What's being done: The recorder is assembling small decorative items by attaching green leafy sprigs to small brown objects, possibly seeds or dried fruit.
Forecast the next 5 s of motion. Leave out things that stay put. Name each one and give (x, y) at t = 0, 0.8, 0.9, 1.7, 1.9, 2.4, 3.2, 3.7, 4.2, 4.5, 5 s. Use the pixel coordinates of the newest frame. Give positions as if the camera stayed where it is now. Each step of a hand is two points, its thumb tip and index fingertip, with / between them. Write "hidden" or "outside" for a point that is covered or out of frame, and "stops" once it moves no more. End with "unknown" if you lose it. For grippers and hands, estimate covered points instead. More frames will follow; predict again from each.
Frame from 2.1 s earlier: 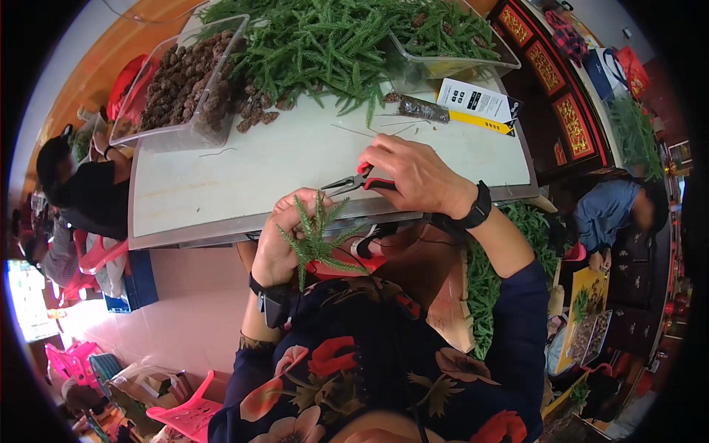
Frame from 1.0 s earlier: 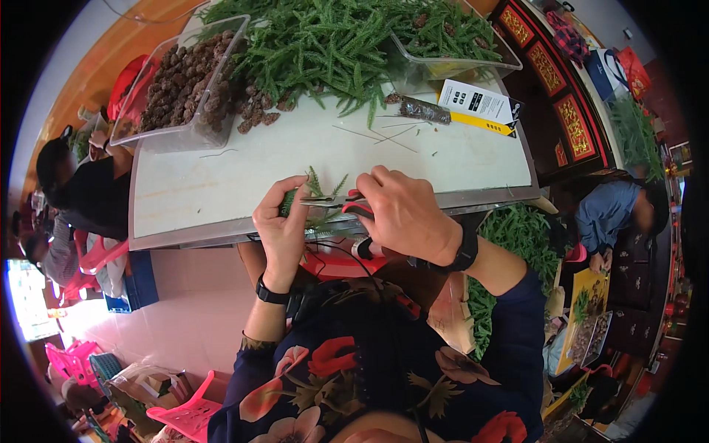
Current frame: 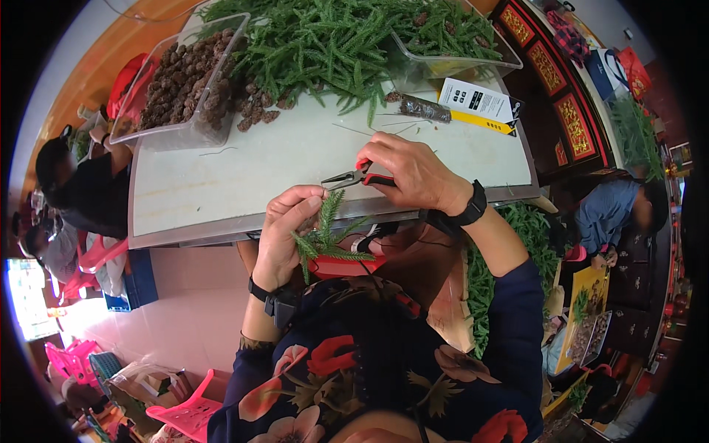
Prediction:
red and black needle-nose pliers: (362, 176) (365, 179) (362, 179) (353, 189) (352, 191) (362, 185) (356, 188) (357, 179) (357, 177) (335, 216) (353, 197)
green sprig with small brown pine cone: (323, 235) (323, 225) (320, 208) (316, 197) (316, 203) (318, 215) (318, 251) (319, 216) (320, 210) (309, 203) (318, 218)
left hand: (315, 200)/(322, 192) (316, 200)/(324, 192) (315, 195)/(319, 187) (301, 187)/(303, 182) (298, 184)/(302, 181) (307, 194)/(311, 191) (318, 214)/(325, 213) (319, 195)/(324, 194) (314, 191)/(318, 191) (299, 187)/(301, 188) (306, 198)/(309, 196)
right hand: (370, 186)/(367, 167) (376, 184)/(375, 174) (375, 188)/(377, 178) (364, 202)/(375, 188) (361, 204)/(376, 190) (369, 198)/(379, 184) (364, 188)/(358, 174) (374, 185)/(378, 173) (373, 191)/(387, 181) (349, 223)/(364, 208) (362, 208)/(376, 200)

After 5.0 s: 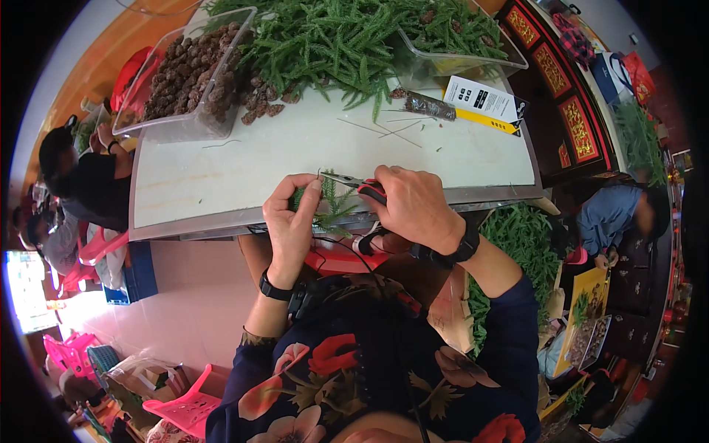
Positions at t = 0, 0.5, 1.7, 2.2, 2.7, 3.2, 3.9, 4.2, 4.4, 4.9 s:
red and black needle-nose pliers: (361, 185) (368, 188) (370, 175) (376, 166) (355, 163) (323, 156) (333, 174) (342, 175) (346, 176) (357, 181)
green sprig with small brown pine cone: (326, 205) (334, 205) (338, 194) (343, 194) (329, 197) (293, 186) (299, 188) (311, 189) (319, 190) (329, 195)
left hand: (314, 184)/(317, 183) (323, 187)/(326, 182) (331, 174)/(336, 170) (334, 174)/(342, 166) (318, 172)/(327, 165) (287, 175)/(285, 165) (287, 175)/(287, 166) (299, 175)/(300, 165) (307, 176)/(309, 166) (320, 178)/(322, 172)
right hand: (370, 197)/(385, 188) (374, 200)/(392, 192) (382, 188)/(393, 174) (394, 175)/(400, 164) (383, 154)/(383, 152) (334, 167)/(345, 154) (341, 187)/(350, 177) (345, 194)/(348, 186) (349, 196)/(351, 186) (363, 202)/(368, 193)

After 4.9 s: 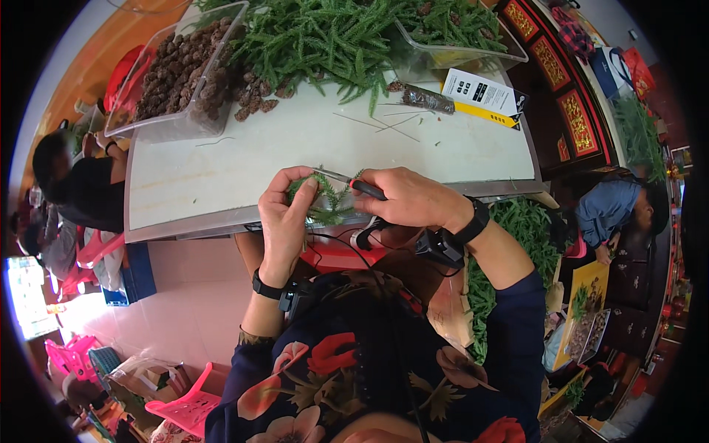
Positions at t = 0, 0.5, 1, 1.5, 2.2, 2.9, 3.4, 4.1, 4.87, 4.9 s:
red and black needle-nose pliers: (352, 183) (352, 184) (350, 186) (351, 190) (347, 192) (349, 184) (356, 184) (351, 160) (360, 166) (360, 168)
green sprig with small brown pine cone: (322, 198) (323, 196) (321, 197) (326, 202) (324, 200) (316, 210) (324, 214) (327, 197) (318, 205) (318, 206)
left hand: (312, 181)/(313, 173) (314, 181)/(316, 173) (313, 182)/(315, 176) (316, 183)/(320, 177) (312, 182)/(315, 177) (308, 189)/(312, 184) (320, 188)/(323, 185) (322, 186)/(323, 177) (320, 192)/(319, 186) (319, 192)/(318, 186)
right hand: (359, 206)/(364, 195) (361, 205)/(367, 192) (359, 211)/(367, 199) (361, 211)/(370, 199) (353, 213)/(368, 200) (358, 197)/(368, 180) (366, 197)/(378, 185) (333, 181)/(340, 184) (343, 198)/(351, 196) (346, 202)/(354, 194)

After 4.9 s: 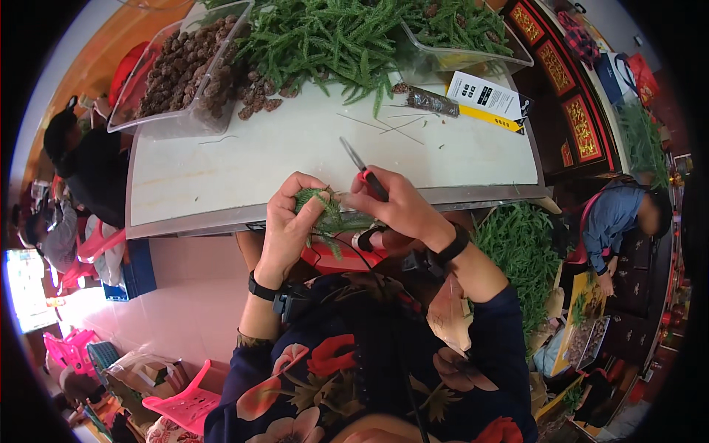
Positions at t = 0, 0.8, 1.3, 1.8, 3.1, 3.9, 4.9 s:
red and black needle-nose pliers: (364, 172) (373, 200) (373, 197) (383, 187) (399, 192) (388, 184) (382, 186)
green sprig with small brown pine cone: (321, 209) (333, 240) (337, 231) (340, 208) (362, 227) (357, 201) (351, 195)
left hand: (323, 196)/(322, 189) (331, 202)/(340, 203) (336, 198)/(341, 198) (333, 186)/(334, 182) (361, 192)/(362, 189) (354, 185)/(354, 177) (351, 182)/(345, 180)
right hand: (349, 206)/(357, 198) (378, 217)/(380, 199) (378, 215)/(381, 199) (385, 206)/(392, 188) (407, 207)/(413, 191) (395, 201)/(405, 184) (380, 204)/(396, 193)

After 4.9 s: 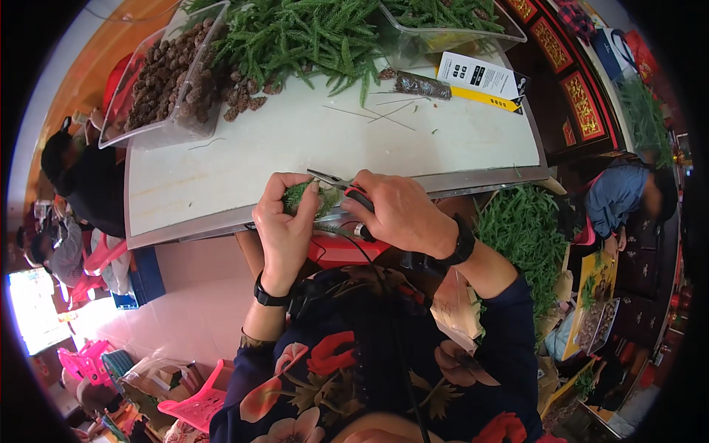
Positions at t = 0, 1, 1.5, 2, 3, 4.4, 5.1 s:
red and black needle-nose pliers: (348, 187) (348, 196) (354, 194) (354, 196) (356, 199) (429, 128) (429, 128)
green sprig with small brown pine cone: (312, 200) (316, 238) (322, 236) (327, 236) (337, 223) (248, 217) (252, 220)
left hand: (311, 186)/(305, 185) (321, 201)/(328, 194) (323, 199)/(330, 195) (327, 199)/(334, 191) (336, 197)/(337, 194) (244, 216)/(240, 190) (240, 213)/(249, 187)
right hand: (346, 208)/(365, 194) (359, 212)/(363, 188) (369, 210)/(374, 187) (372, 212)/(378, 191) (376, 214)/(382, 202) (292, 169)/(285, 159) (249, 175)/(249, 168)

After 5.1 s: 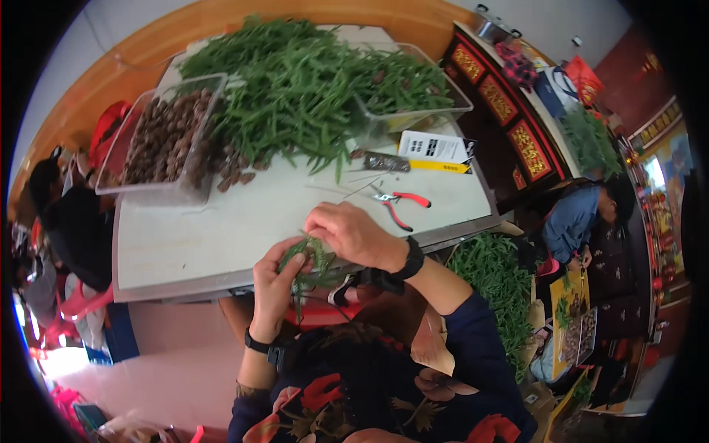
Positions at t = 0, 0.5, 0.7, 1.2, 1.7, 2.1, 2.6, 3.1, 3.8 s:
green sprig with small brown pine cone: (312, 259) (298, 250) (308, 234) (442, 59) hidden hidden hidden hidden hidden
left hand: (303, 256)/(305, 241) (285, 253)/(284, 240) (262, 239)/(260, 230) (254, 249)/(248, 240) (272, 261)/(266, 253) (313, 261)/(308, 254) (321, 258)/(316, 260) (224, 295)/(216, 303) (155, 361)/(157, 376)
right hand: (314, 233)/(316, 230) (314, 230)/(312, 228) (335, 221)/(334, 219) (468, 85)/(461, 84) (367, 227)/(370, 223) (390, 227)/(393, 225) (381, 230)/(382, 231) (310, 221)/(318, 226) (285, 223)/(298, 231)

